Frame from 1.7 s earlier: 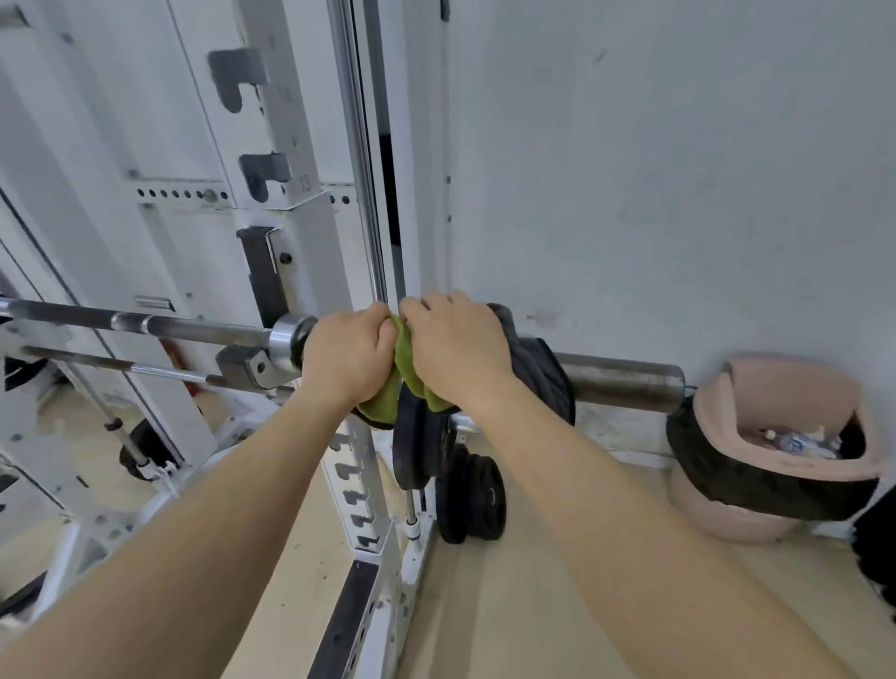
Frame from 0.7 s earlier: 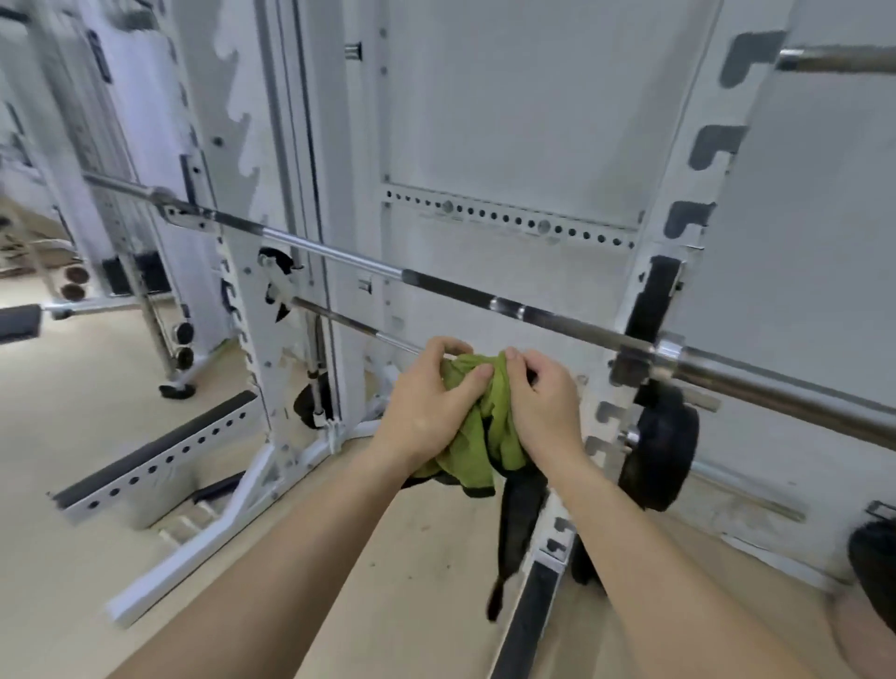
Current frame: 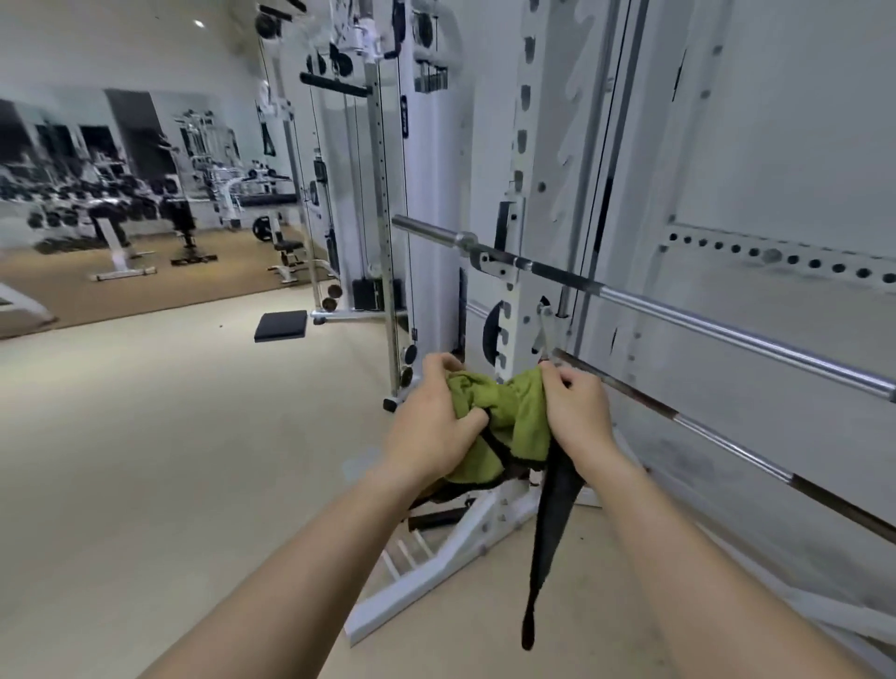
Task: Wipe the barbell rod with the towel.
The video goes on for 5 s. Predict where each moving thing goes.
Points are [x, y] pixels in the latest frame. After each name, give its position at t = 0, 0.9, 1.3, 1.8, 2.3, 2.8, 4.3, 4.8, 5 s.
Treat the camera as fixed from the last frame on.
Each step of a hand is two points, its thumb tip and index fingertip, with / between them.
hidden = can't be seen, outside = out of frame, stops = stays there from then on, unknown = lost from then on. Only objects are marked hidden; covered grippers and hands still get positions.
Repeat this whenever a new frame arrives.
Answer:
green and gray towel: [504, 427] [336, 273] [352, 261] [376, 245] [423, 224] [415, 237] [430, 243] stops
left hand: [479, 407]/[459, 367] [346, 225]/[348, 226] [364, 214]/[367, 221] [384, 192]/[382, 201] [414, 197]/[418, 196] [420, 219]/[413, 228] [437, 220]/[430, 230] [429, 218]/[435, 228] [428, 219]/[427, 227]
right hand: [547, 359]/[545, 402] [339, 258]/[354, 263] [371, 261]/[371, 258] [402, 274]/[395, 264] [446, 199]/[458, 195] [427, 223]/[431, 233] [449, 226]/[454, 241] [445, 228]/[448, 239] [442, 224]/[444, 237]

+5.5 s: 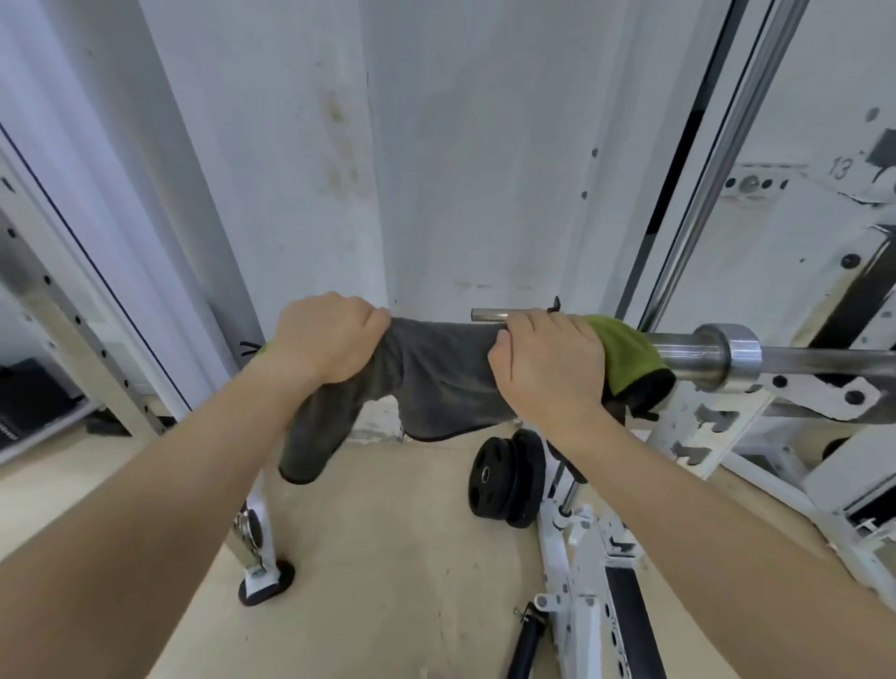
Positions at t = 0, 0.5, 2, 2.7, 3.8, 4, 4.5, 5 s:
green and gray towel: [445, 375] [479, 374] [554, 376] [407, 375] [570, 388] [471, 376] [533, 372] [416, 374]
left hand: [376, 301]/[366, 321] [438, 327]/[429, 353] [532, 313]/[508, 348] [389, 327]/[384, 335] [551, 330]/[519, 355] [448, 327]/[431, 343] [511, 302]/[489, 329] [396, 308]/[378, 346]
right hand: [511, 332]/[523, 350] [511, 316]/[533, 351] [613, 323]/[623, 350] [443, 322]/[459, 354] [594, 298]/[612, 337] [507, 315]/[519, 348] [622, 328]/[640, 347] [457, 310]/[469, 346]

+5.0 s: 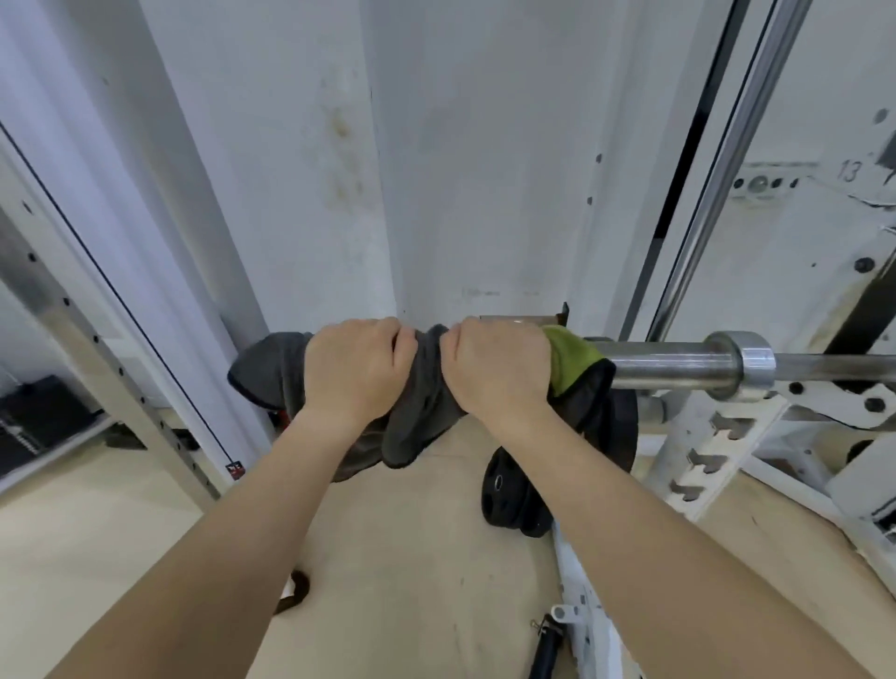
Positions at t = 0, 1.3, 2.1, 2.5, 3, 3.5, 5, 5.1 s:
green and gray towel: [424, 389] [357, 394] [358, 395] [358, 397] [353, 404] [546, 367] [688, 417] [687, 420]
left hand: [403, 324]/[386, 361] [324, 374]/[330, 358] [332, 377]/[332, 355] [333, 387]/[332, 352] [315, 376]/[316, 372] [488, 238]/[503, 230] [650, 341]/[598, 370] [652, 305]/[613, 327]
right hand: [463, 324]/[477, 361] [376, 325]/[397, 355] [374, 325]/[398, 355] [371, 328]/[397, 355] [376, 324]/[397, 355] [618, 325]/[618, 326] [685, 310]/[699, 348] [694, 311]/[710, 350]

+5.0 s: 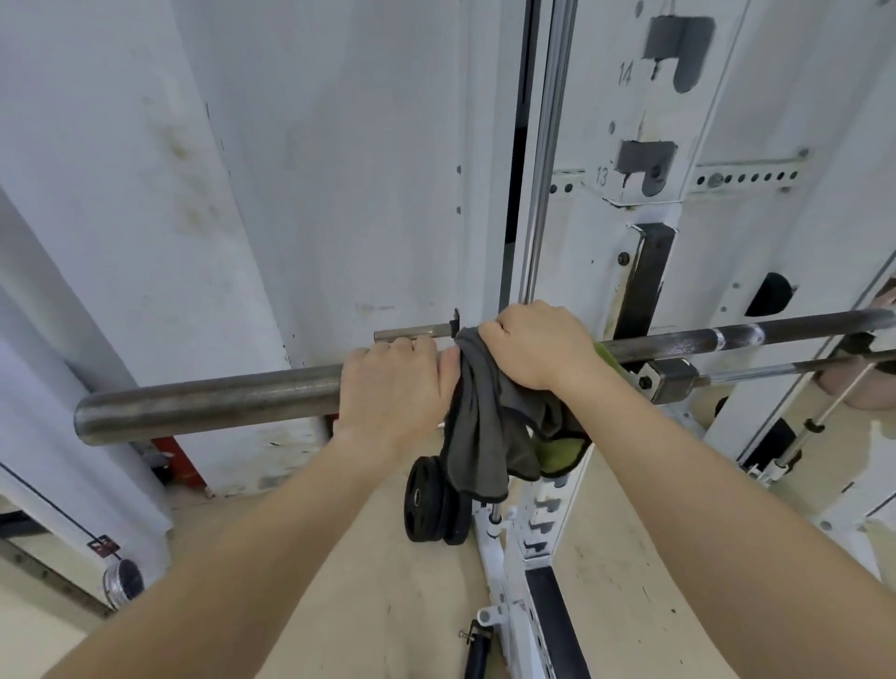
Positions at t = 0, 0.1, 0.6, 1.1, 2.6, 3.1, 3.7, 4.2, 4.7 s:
green and gray towel: [501, 417] [499, 421] [492, 418] [487, 410] [363, 398] [360, 406] [366, 389] [387, 380] [365, 420]
left hand: [450, 350]/[413, 384] [449, 314]/[429, 338] [442, 319]/[436, 347] [422, 334]/[416, 363] [346, 426]/[322, 365] [316, 421]/[304, 373] [336, 404]/[341, 373] [346, 403]/[345, 369] [337, 444]/[336, 384]
right hand: [487, 315]/[506, 349] [492, 315]/[513, 351] [493, 324]/[515, 357] [495, 328]/[514, 355] [398, 338]/[434, 369] [383, 446]/[440, 403] [442, 363]/[403, 331] [439, 361]/[411, 340] [390, 442]/[385, 427]

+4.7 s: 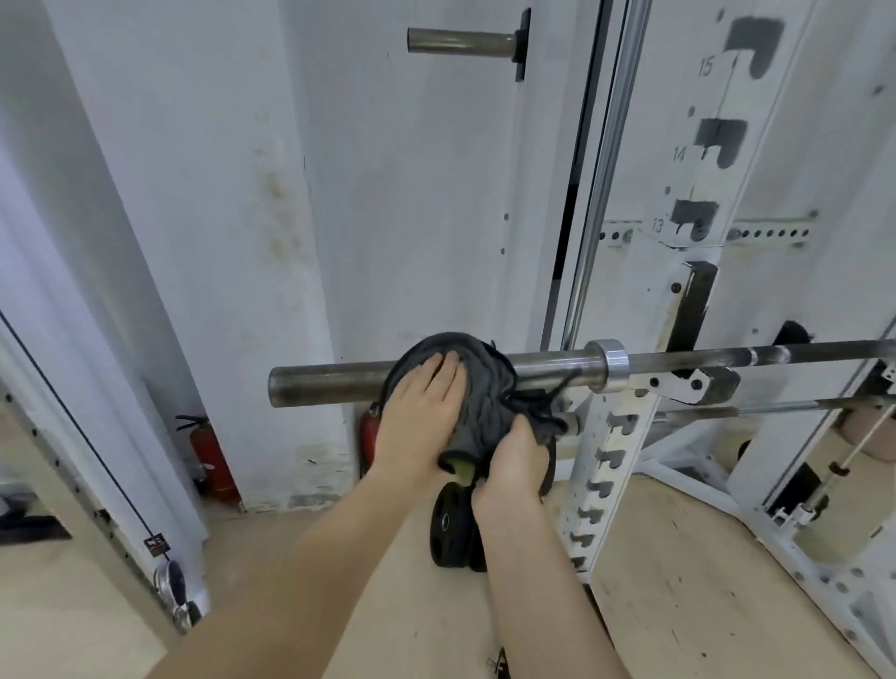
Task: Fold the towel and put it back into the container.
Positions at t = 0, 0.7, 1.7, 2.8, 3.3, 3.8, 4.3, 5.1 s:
green and gray towel: [479, 399] outside outside outside outside outside outside outside
left hand: [454, 418]/[453, 371] [344, 666]/[356, 616] outside outside outside outside outside outside
right hand: [502, 415]/[497, 403] [397, 637]/[351, 639] outside outside [403, 624]/[410, 637] outside/[444, 676] outside outside

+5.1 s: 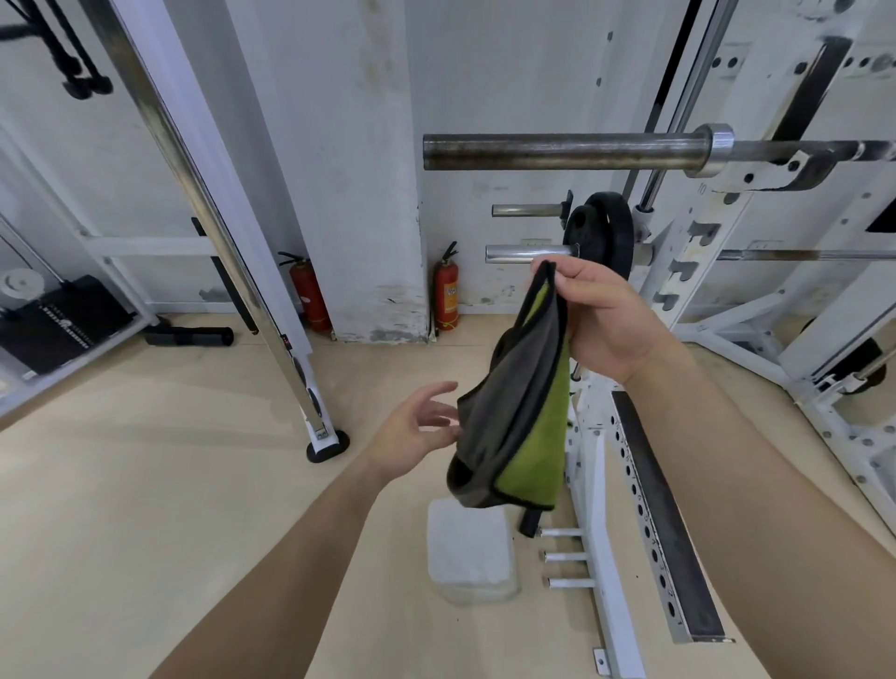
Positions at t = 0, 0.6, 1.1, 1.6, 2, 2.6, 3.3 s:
green and gray towel: [515, 413] [530, 403] [494, 435] [484, 434] [490, 446] [470, 427] [471, 537]
left hand: [463, 431]/[458, 389] [435, 410]/[416, 403] [487, 380]/[480, 382] [457, 410]/[447, 371] [443, 408]/[443, 401] [445, 439]/[448, 437] [453, 528]/[452, 519]
right hand: [542, 279]/[529, 279] [621, 301]/[607, 292] [520, 387]/[517, 378] [506, 394]/[505, 380] [510, 394]/[506, 388] [494, 447]/[493, 439] [492, 528]/[489, 521]

